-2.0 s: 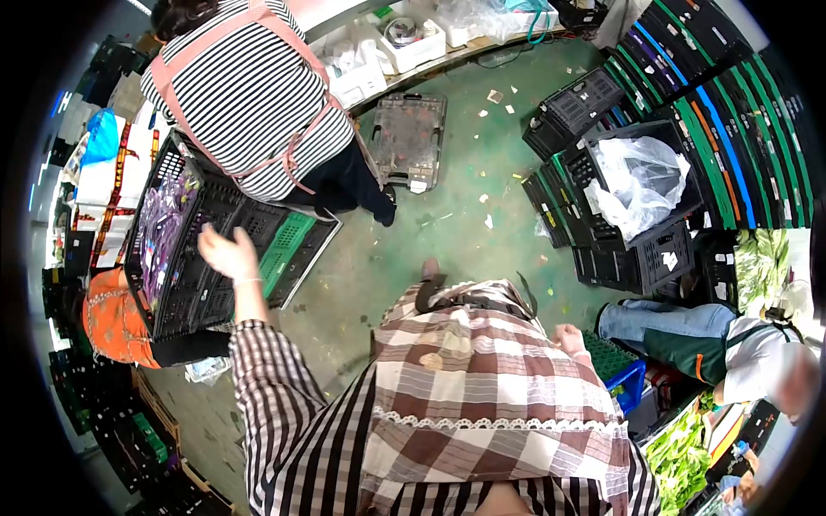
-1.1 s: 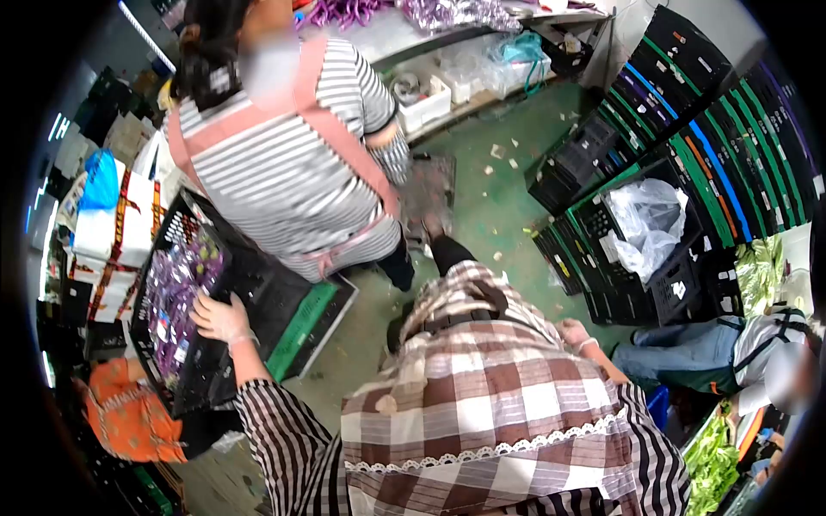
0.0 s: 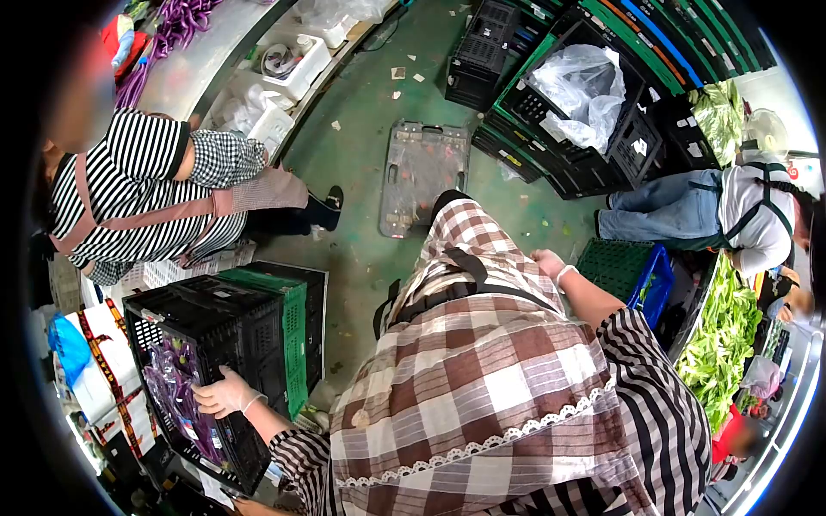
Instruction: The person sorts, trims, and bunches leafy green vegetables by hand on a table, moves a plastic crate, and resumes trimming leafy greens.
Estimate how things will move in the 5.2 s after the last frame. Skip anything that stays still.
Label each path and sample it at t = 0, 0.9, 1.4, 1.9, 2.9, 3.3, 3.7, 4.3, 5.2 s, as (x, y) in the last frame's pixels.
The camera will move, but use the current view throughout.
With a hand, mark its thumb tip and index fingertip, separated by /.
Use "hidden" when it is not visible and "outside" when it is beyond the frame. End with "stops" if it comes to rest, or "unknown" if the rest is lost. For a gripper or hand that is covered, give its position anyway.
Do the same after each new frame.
flat grey plastic dolly: (423, 178) (445, 205) (445, 205) (466, 204) (500, 210) (498, 208) (520, 193) (520, 193) hidden
left hand: (218, 368)/(190, 386) (304, 322)/(275, 316) (501, 318)/(499, 302) (534, 314)/(530, 304) (542, 322)/(540, 313) (560, 323)/(558, 313) (578, 312)/(576, 304) (679, 354)/(687, 349) (684, 362)/(688, 356)
right hand: (526, 262)/(528, 264) (539, 293)/(537, 295) (633, 379)/(651, 379) (625, 381)/(647, 378) (628, 382)/(651, 379) (627, 384)/(651, 380) (631, 385)/(652, 382) (646, 386)/(653, 382) (661, 397)/(659, 392)

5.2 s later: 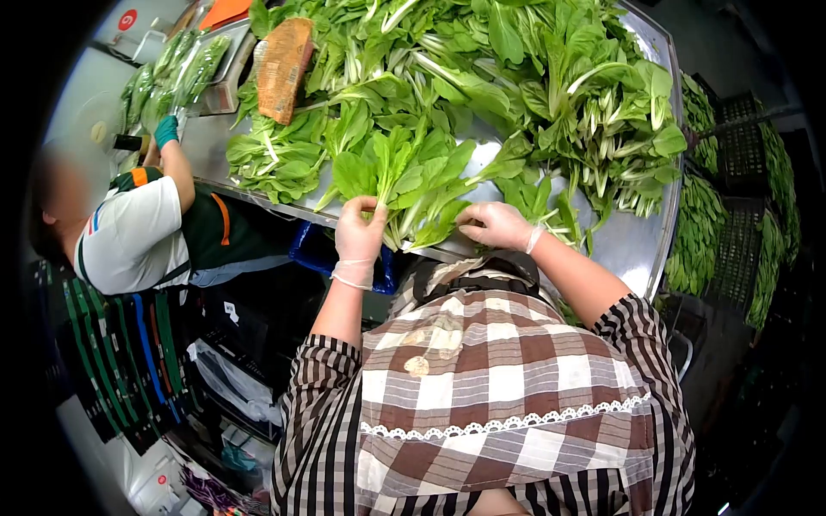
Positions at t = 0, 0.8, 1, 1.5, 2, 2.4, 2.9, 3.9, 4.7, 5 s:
fan-shaped bunch of leafy greens: (387, 174) (389, 193) (391, 201) (363, 197) (382, 212) stops
bunch of long-stemmed bok choy: hidden hidden hidden hidden hidden hidden hidden (530, 230) (502, 220) (506, 219)
small heap of loose leaves: (542, 206) (542, 206) (542, 206) (542, 206) (542, 206) (518, 246) (560, 272) (548, 264) stops
left hand: (384, 209)/(373, 203) (417, 238)/(403, 218) (418, 248)/(416, 237) (364, 223)/(362, 215) (446, 227)/(441, 198) (513, 243)/(509, 190) (520, 262)/(545, 252) (537, 265)/(543, 253) (525, 239)/(525, 235) (527, 244)/(529, 236)
right hand: (465, 231)/(462, 222) (418, 136)/(413, 138) (438, 137)/(429, 146) (598, 166)/(576, 170) (600, 230)/(606, 224) (542, 274)/(548, 236) (564, 260)/(570, 238) (546, 269)/(537, 273) (564, 261)/(569, 263) (650, 144)/(653, 166)

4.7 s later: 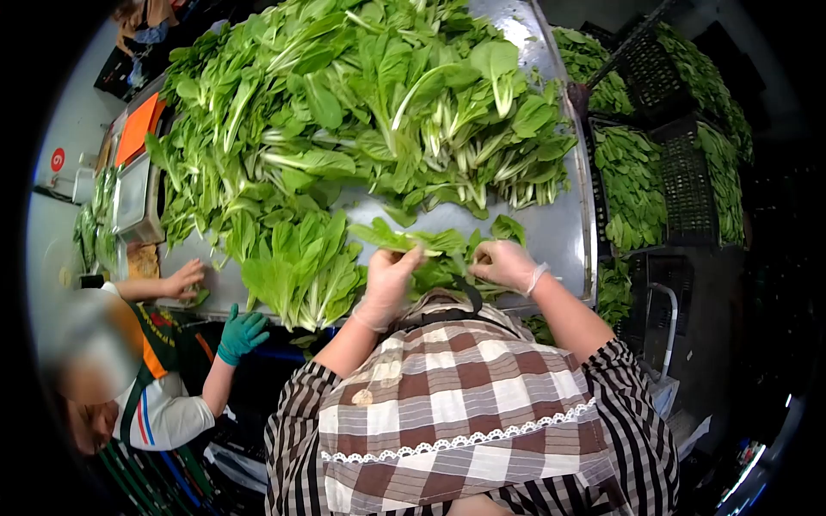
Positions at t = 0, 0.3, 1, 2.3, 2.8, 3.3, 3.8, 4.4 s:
bunch of long-stemmed bok choy: (394, 240) (395, 238) (442, 187) (347, 215) (343, 192) (360, 204) (343, 219) (347, 224)
left hand: (420, 249)/(421, 245) (422, 252)/(422, 245) (435, 241)/(440, 225) (389, 243)/(380, 227) (386, 209)/(379, 198) (396, 232)/(390, 221) (377, 242)/(374, 234) (383, 247)/(376, 238)
right hand: (473, 254)/(481, 253) (503, 111)/(520, 129) (464, 246)/(453, 254) (395, 155)/(416, 155) (404, 148)/(415, 148) (431, 251)/(432, 251) (402, 124)/(412, 136) (406, 148)/(418, 152)

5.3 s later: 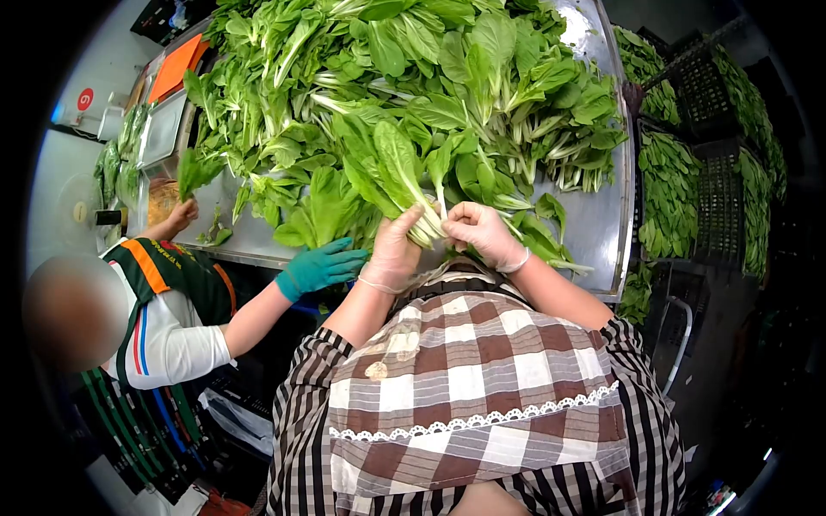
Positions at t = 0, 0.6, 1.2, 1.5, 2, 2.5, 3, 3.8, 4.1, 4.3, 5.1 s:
bunch of long-stemmed bok choy: (391, 178) (393, 185) (395, 177) (386, 177) (410, 172) (404, 172) (353, 177) (316, 216) stops
small bunch of broad-leaved bok choy: hidden hidden hidden hidden hidden hidden (438, 156) (438, 156) (438, 157) (440, 172) (430, 173)
left hand: (421, 207)/(421, 193) (417, 216)/(423, 203) (420, 211)/(428, 201) (415, 208)/(422, 197) (431, 205)/(441, 195) (432, 207)/(429, 187) (385, 210)/(382, 196) (403, 191)/(398, 173) (422, 196)/(421, 191) (432, 210)/(431, 199) (441, 204)/(442, 199)
right hand: (444, 226)/(445, 226) (526, 207)/(525, 204) (558, 202)/(555, 204) (551, 189)/(545, 188) (452, 238)/(452, 234) (463, 222)/(462, 216) (465, 235)/(469, 230) (455, 221)/(450, 210) (456, 235)/(454, 226) (447, 221)/(447, 209) (456, 212)/(445, 209)

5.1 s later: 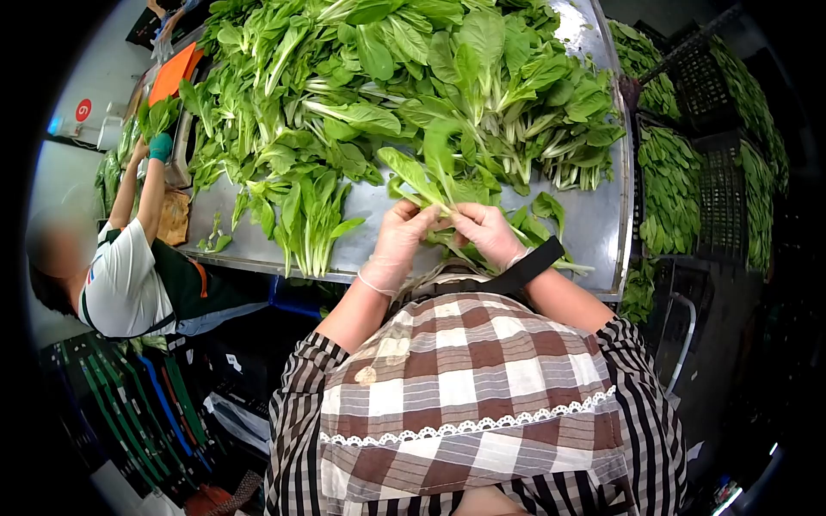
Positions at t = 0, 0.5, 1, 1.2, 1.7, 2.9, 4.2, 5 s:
small bunch of broad-leaved bok choy: (423, 178) (403, 179) (403, 184) (413, 184) (400, 171) (391, 194) (392, 184) (405, 178)
left hand: (436, 209)/(437, 203) (423, 200)/(424, 193) (422, 204)/(425, 196) (427, 206)/(431, 196) (421, 195)/(424, 180) (420, 219)/(427, 205) (418, 196)/(420, 201) (430, 206)/(434, 196)
right hand: (452, 217)/(441, 214) (475, 233)/(469, 232) (485, 101)/(503, 102) (491, 91)/(508, 95) (477, 159)/(475, 160) (475, 202)/(478, 187) (499, 164)/(508, 161) (441, 214)/(452, 202)

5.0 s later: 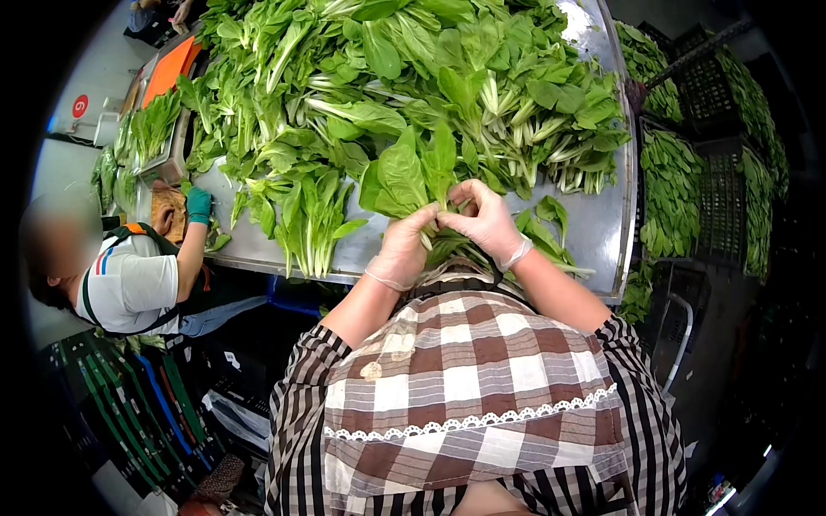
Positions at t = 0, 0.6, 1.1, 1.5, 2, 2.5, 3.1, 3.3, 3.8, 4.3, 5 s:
small bunch of broad-leaved bok choy: (408, 178) (407, 180) (409, 177) (400, 177) (409, 177) (383, 192) (345, 194) (300, 216) (305, 225) stops
left hand: (433, 206)/(436, 196) (433, 213)/(438, 200) (426, 208)/(428, 196) (422, 207)/(425, 194) (427, 211)/(421, 192) (399, 217)/(399, 204) (361, 222)/(345, 203) (310, 246)/(284, 226) (300, 267)/(271, 239) (306, 272)/(293, 262) (309, 260)/(282, 242)
right hand: (443, 215)/(454, 203) (444, 226)/(453, 216) (444, 199)/(444, 191) (437, 214)/(437, 209) (444, 207)/(440, 213) (453, 237)/(449, 234) (426, 243)/(430, 242) (463, 245)/(461, 238) (475, 240)/(471, 232) (439, 218)/(438, 209) (397, 136)/(391, 123)

